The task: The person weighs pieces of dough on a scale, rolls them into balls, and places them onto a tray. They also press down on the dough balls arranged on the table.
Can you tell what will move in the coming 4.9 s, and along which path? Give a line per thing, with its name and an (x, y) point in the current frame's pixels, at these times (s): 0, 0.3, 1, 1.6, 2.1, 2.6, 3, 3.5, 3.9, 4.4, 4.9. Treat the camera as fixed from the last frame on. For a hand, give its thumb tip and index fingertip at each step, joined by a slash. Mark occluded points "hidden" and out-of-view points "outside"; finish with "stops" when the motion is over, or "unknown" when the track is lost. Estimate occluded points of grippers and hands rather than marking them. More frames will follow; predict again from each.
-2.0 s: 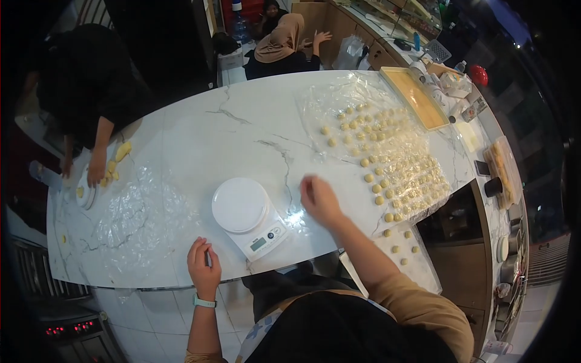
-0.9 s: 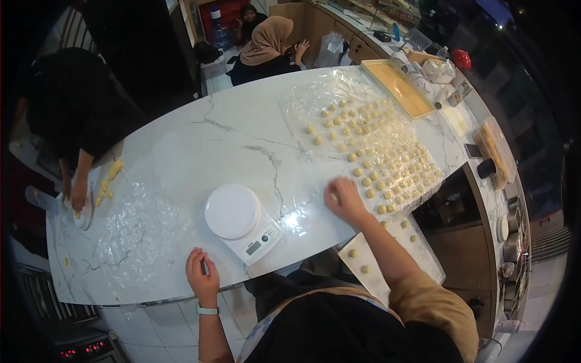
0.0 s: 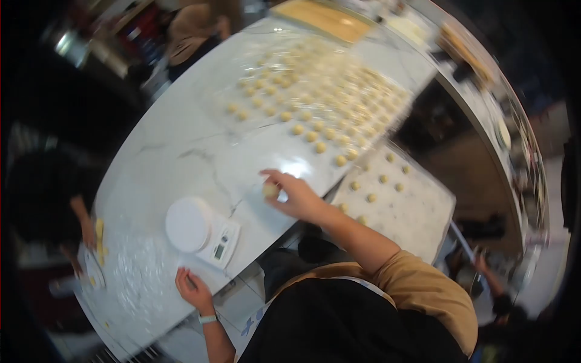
pale yellow dough ball: (271, 191) (362, 239) hidden hidden hidden hidden hidden (391, 207) stops
pale yellow dough ball: (399, 187) (399, 187) (399, 187) (363, 168) (323, 180) (285, 190) (258, 198) (354, 232) (402, 188) stops
left hand: (189, 274)/(187, 269) (185, 271)/(180, 264) (177, 268)/(172, 261) (189, 276)/(184, 269) (190, 276)/(186, 274) (189, 276)/(185, 274) (188, 276)/(186, 273) (187, 275)/(183, 270) (182, 274)/(179, 271) (184, 275)/(178, 270) (189, 276)/(187, 274)
right hand: (270, 198)/(263, 172) (364, 236)/(359, 230) (397, 196)/(405, 192) (362, 177)/(367, 158) (242, 216)/(239, 209) (266, 194)/(266, 189) (263, 197)/(263, 180) (355, 232)/(349, 227) (400, 186)/(405, 184) (381, 209)/(378, 217) (218, 182)/(210, 175)

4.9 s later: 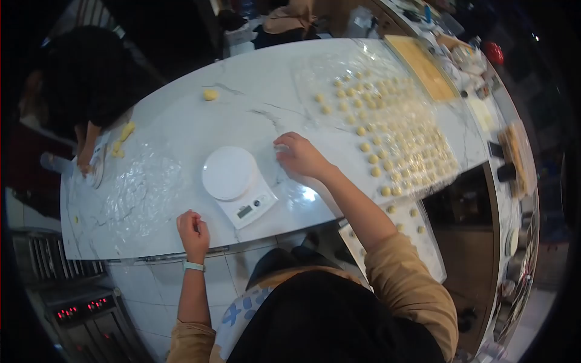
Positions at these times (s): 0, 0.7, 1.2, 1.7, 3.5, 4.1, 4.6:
yellow dough lump: (211, 94) (246, 93) (287, 232) (325, 344) (293, 345) (285, 345) (283, 339)
right hand: (281, 152)/(276, 142) (237, 94)/(246, 89) unknown

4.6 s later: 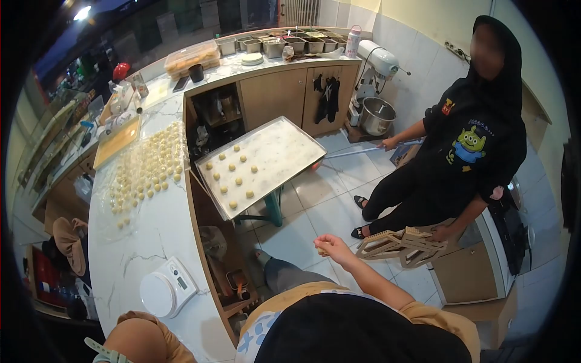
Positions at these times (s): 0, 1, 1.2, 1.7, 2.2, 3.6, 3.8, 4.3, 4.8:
yellow dough lump: (321, 249) (313, 258) (312, 257) (313, 262) (334, 261) (340, 264) (342, 262) (340, 256) (374, 183)
right hand: (316, 240)/(314, 241) (306, 250)/(306, 252) (304, 249)/(304, 251) (305, 254)/(305, 255) (327, 255)/(330, 257) (336, 273)/(336, 263) (342, 267)/(340, 258) (333, 258)/(339, 246) (370, 187)/(376, 171)

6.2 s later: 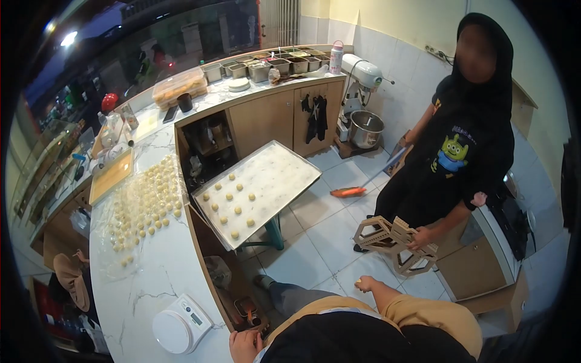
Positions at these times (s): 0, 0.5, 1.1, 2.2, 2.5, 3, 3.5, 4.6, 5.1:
yellow dough lump: (359, 284) (347, 281) (345, 285) (273, 294) (274, 296) stops
left hand: (261, 334)/(257, 332) (258, 334)/(255, 332) (259, 332)/(255, 331) (274, 298)/(263, 287) (270, 298)/(266, 294) (269, 299)/(270, 295) (265, 299)/(267, 296) (258, 297)/(268, 292) (270, 300)/(273, 289)
right hand: (352, 284)/(358, 287) (342, 282)/(349, 278) (340, 283)/(341, 283) (274, 292)/(262, 281) (278, 301)/(268, 287) (283, 300)/(273, 289) (279, 306)/(269, 291) (281, 310)/(268, 303) (280, 307)/(270, 284)

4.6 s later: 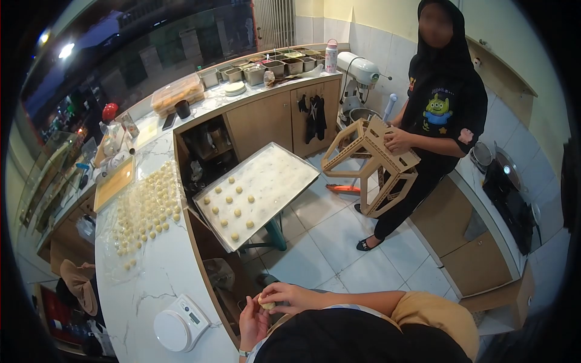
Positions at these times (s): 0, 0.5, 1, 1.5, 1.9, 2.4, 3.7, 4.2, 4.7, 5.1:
yellow dough lump: (267, 303) (266, 300) (266, 299) (255, 303) (270, 313) (258, 314) (308, 296) (300, 291) (291, 293) (290, 291)
left hand: (252, 297)/(262, 292) (262, 299)/(267, 289) (259, 296)/(261, 286) (255, 302)/(250, 295) (275, 310)/(271, 302) (266, 311)/(264, 305) (306, 301)/(312, 296) (302, 297)/(301, 291) (296, 302)/(295, 295) (294, 298)/(295, 286)
right hand: (273, 310)/(260, 302) (272, 306)/(261, 285) (276, 298)/(268, 292) (270, 298)/(263, 292) (288, 235)/(284, 232) (265, 180)/(277, 189) (244, 288)/(245, 290) (203, 195)/(196, 191) (218, 188)/(212, 182) (217, 190)/(204, 181)

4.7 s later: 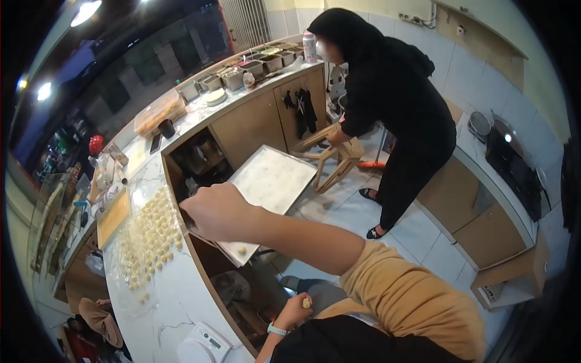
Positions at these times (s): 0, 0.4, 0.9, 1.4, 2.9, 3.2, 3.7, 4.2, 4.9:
yellow dough lump: (306, 302) (304, 301) hidden hidden (218, 278) (171, 291) hidden hidden hidden
left hand: (312, 311)/(310, 304) (309, 307)/(308, 294) (312, 297)/(310, 288) (316, 302)/(315, 295) (235, 325)/(226, 316) outside outside (276, 362)/outside outside
right hand: (207, 222)/(200, 216) (205, 225)/(191, 216) (232, 343)/(222, 346) outside/(293, 359) (220, 284)/(211, 273) (167, 291)/(163, 286) (173, 314)/(170, 312) (185, 308)/(180, 305) (186, 309)/(181, 308)

